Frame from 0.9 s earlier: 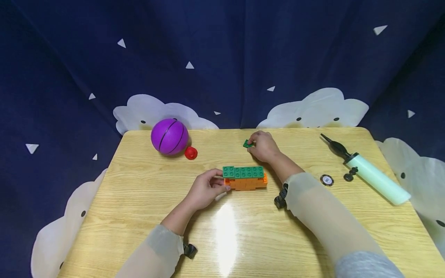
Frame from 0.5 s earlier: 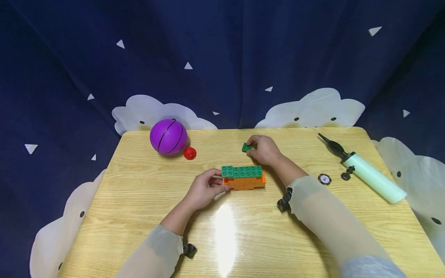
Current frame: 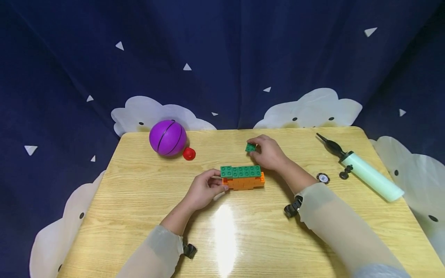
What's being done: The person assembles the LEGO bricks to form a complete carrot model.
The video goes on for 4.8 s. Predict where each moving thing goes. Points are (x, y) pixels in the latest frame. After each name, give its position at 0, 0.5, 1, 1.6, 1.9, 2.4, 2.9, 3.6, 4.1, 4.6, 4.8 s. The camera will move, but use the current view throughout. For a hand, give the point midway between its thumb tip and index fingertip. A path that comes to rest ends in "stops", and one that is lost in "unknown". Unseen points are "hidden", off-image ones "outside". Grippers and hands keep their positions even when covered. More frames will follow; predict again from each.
small green LEGO brick: (250, 148) (255, 150) (260, 154) (263, 164) (262, 170) (262, 170) (262, 171) (262, 169) (262, 170) (262, 163) (261, 159)
right hand: (251, 147) (254, 149) (260, 152) (261, 163) (260, 168) (259, 170) (259, 170) (260, 170) (262, 185) (263, 182) (262, 179)

